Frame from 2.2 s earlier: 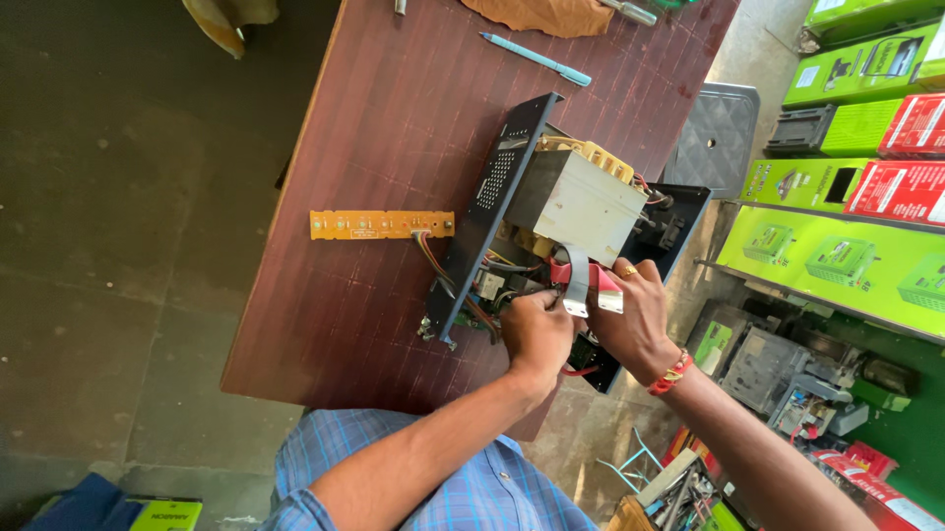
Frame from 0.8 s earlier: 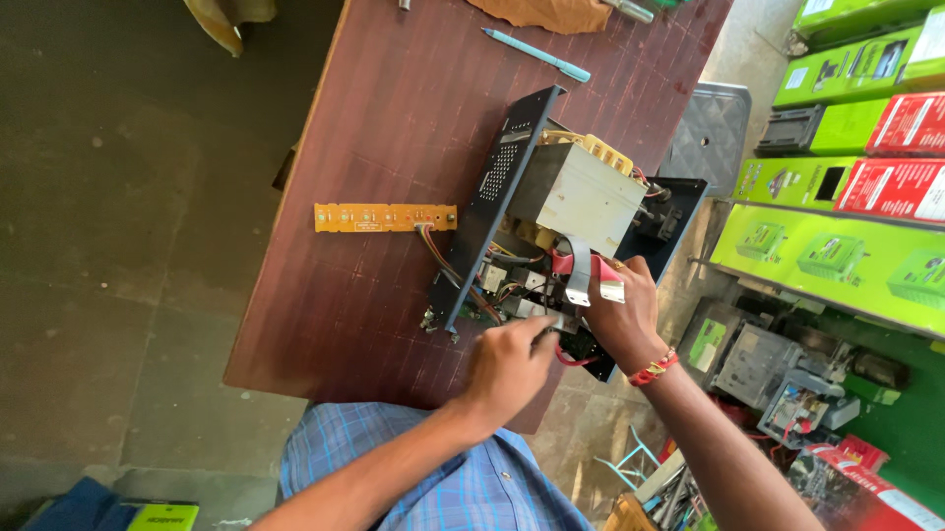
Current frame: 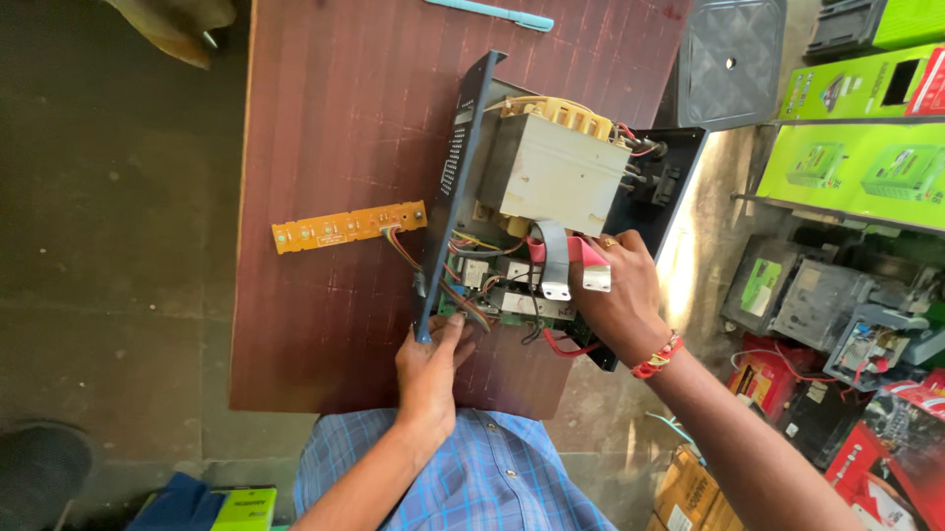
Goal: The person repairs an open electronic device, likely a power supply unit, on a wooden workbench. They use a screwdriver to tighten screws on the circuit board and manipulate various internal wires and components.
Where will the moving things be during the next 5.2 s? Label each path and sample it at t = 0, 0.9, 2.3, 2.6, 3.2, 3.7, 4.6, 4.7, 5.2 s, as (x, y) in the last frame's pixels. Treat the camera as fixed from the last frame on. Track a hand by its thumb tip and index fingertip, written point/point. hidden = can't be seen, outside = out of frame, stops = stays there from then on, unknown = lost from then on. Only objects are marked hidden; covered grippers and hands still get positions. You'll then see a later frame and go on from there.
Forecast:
left hand: (456, 320)/(456, 318) (474, 324)/(468, 320) (512, 320)/(516, 297) (508, 332)/(516, 309) (507, 330)/(513, 306) (509, 322)/(517, 298) (511, 310)/(515, 291) stops

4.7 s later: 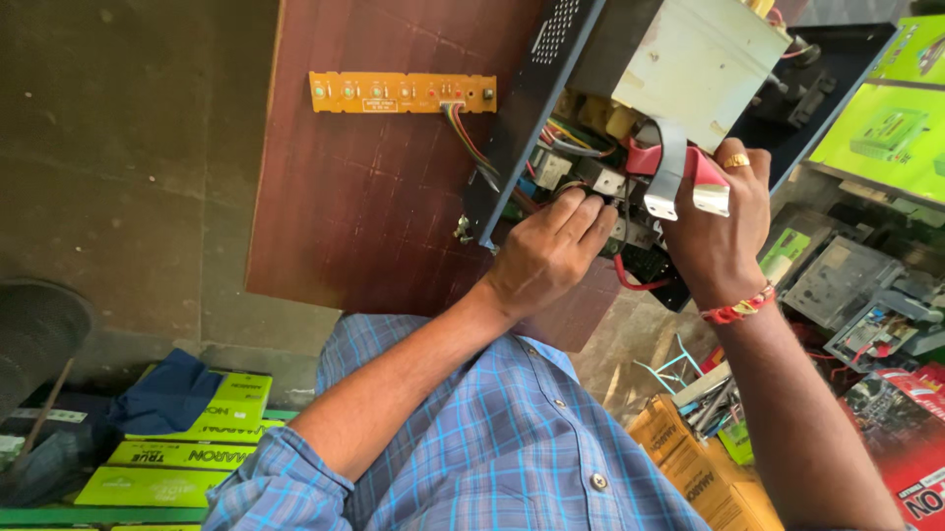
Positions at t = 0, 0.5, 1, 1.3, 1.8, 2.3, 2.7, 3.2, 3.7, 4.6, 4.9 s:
green circuit board with heat sinks: (602, 196) (601, 193) (601, 194) (601, 195) (601, 193) (597, 200) (609, 201) (612, 205) (620, 205) (616, 213) (617, 221)
left hand: (597, 229)/(609, 206) (595, 226)/(609, 203) (594, 228)/(605, 207) (592, 232)/(604, 209) (590, 231)/(605, 208) (591, 235)/(607, 210) (593, 241)/(611, 213) (602, 244)/(618, 216) (602, 248)/(619, 215) (589, 248)/(617, 218) (587, 248)/(614, 222)
right hand: (675, 187)/(676, 174) (671, 188)/(676, 172) (673, 181)/(680, 176) (673, 186)/(684, 181) (668, 196)/(678, 178) (676, 198)/(669, 172) (822, 171)/(810, 146) outside outside outside outside

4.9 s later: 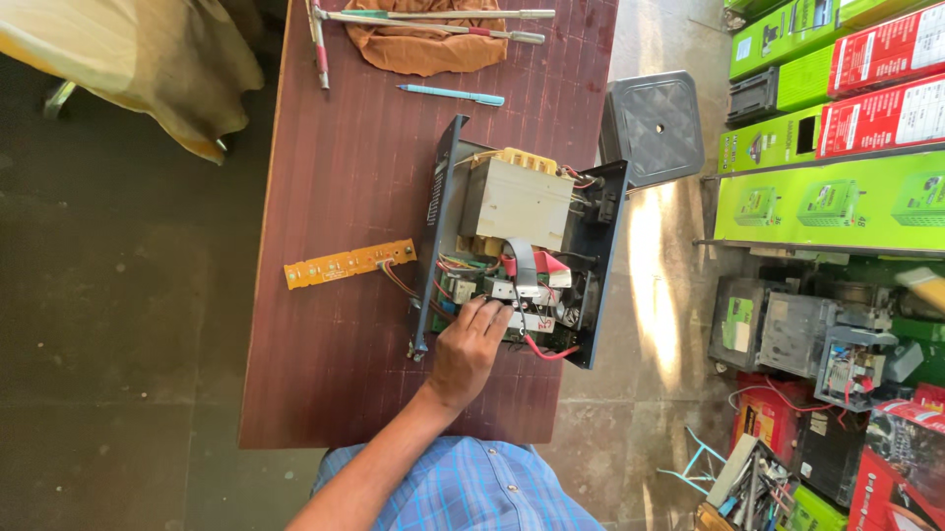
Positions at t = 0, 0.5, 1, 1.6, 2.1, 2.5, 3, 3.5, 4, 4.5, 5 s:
green-handled screwdriver with yellow shaft: (849, 359) (783, 352) (705, 323) (693, 310) (669, 318) (674, 321) (654, 347) (650, 338) (662, 329) (677, 314) (693, 315)
green circuit board with heat sinks: (509, 304) (509, 304) (508, 304) (507, 303) (506, 302) (507, 303) (507, 300) (506, 301) (481, 308) stops
left hand: (496, 328)/(507, 304) (502, 328)/(510, 304) (501, 326)/(509, 305) (502, 325)/(509, 303) (500, 323)/(509, 303) (501, 324)/(509, 303) (502, 322)/(509, 302) (501, 324)/(510, 301) (500, 337)/(509, 309) (667, 335)/(694, 303) (687, 350)/(727, 317)
right hand: (854, 352)/(854, 349) (722, 331)/(723, 325) (647, 310)/(648, 299) (637, 299)/(639, 290) (622, 309)/(623, 298) (624, 313)/(628, 298) (592, 327)/(608, 312) (579, 315)/(602, 302) (585, 309)/(605, 296) (616, 308)/(625, 293) (620, 308)/(637, 280)

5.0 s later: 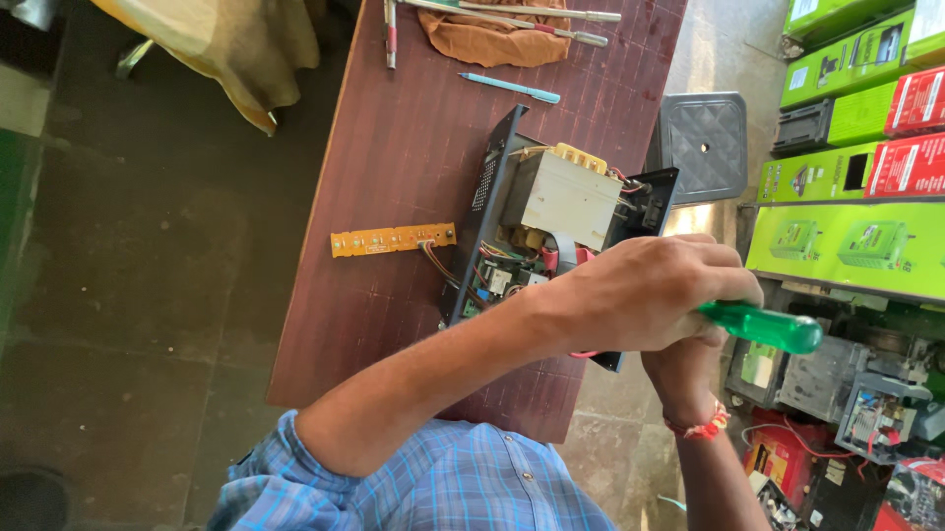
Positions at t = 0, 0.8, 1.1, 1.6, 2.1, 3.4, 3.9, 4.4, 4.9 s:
green-handled screwdriver with yellow shaft: (719, 313) (743, 326) (754, 334) (764, 319) (763, 326) (755, 340) (822, 434) (491, 390) (491, 372)
left hand: (712, 338)/(757, 305) (729, 328)/(783, 312) (716, 376)/(798, 319) (751, 331)/(820, 304) (758, 322)/(835, 301) (736, 349)/(814, 332) (557, 287)/(556, 273) (430, 330)/(429, 322) (443, 326)/(442, 324)
right hand: (643, 306)/(662, 279) (650, 309)/(664, 272) (656, 304)/(662, 282) (652, 299)/(672, 260) (661, 316)/(692, 280) (651, 323)/(684, 286) (718, 387)/(730, 373) (477, 391)/(469, 376) (458, 391)/(448, 376)

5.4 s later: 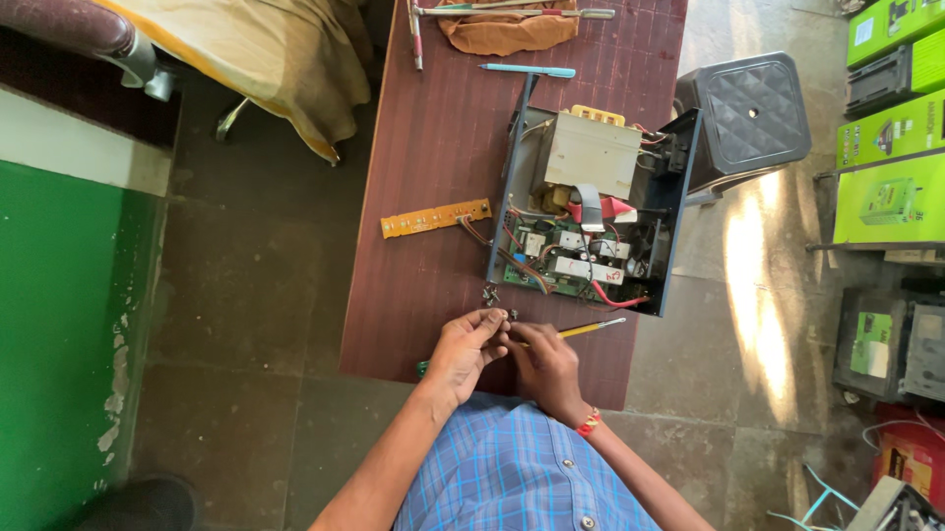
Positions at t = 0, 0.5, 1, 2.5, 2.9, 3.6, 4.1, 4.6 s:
green circuit board with heat sinks: (570, 261) (570, 261) (570, 261) (586, 243) (584, 237) stops
left hand: (494, 314)/(502, 319) (511, 321)/(519, 330) (550, 298)/(552, 266) (555, 247)/(568, 231) (557, 243)/(561, 230) (557, 241)/(559, 229) (559, 238)/(558, 228) (561, 233)/(561, 223)
right hand: (512, 345)/(513, 326) (525, 331)/(524, 321) (585, 330)/(589, 324) (601, 314)/(607, 309) (601, 313)/(604, 301) (596, 309)/(602, 296) stops

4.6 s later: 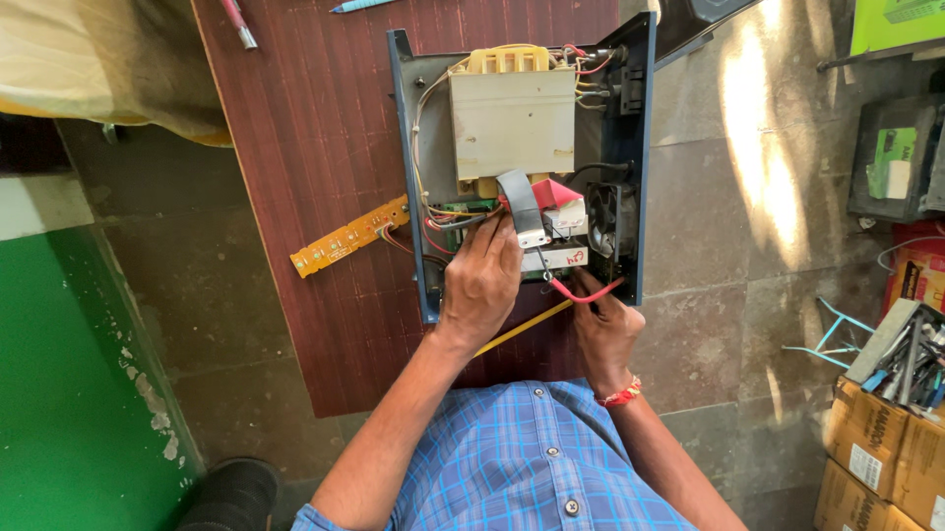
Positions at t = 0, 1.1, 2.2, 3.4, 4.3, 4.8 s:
left hand: (513, 238)/(510, 224) (516, 238)/(510, 223) (511, 241)/(512, 222) (509, 241)/(511, 219) (418, 293)/(412, 287) (437, 302)/(436, 296)
right hand: (577, 285)/(582, 269) (573, 284)/(580, 272) (572, 285)/(583, 268) (571, 280)/(580, 271) (479, 323)/(478, 309) (476, 323)/(473, 315)

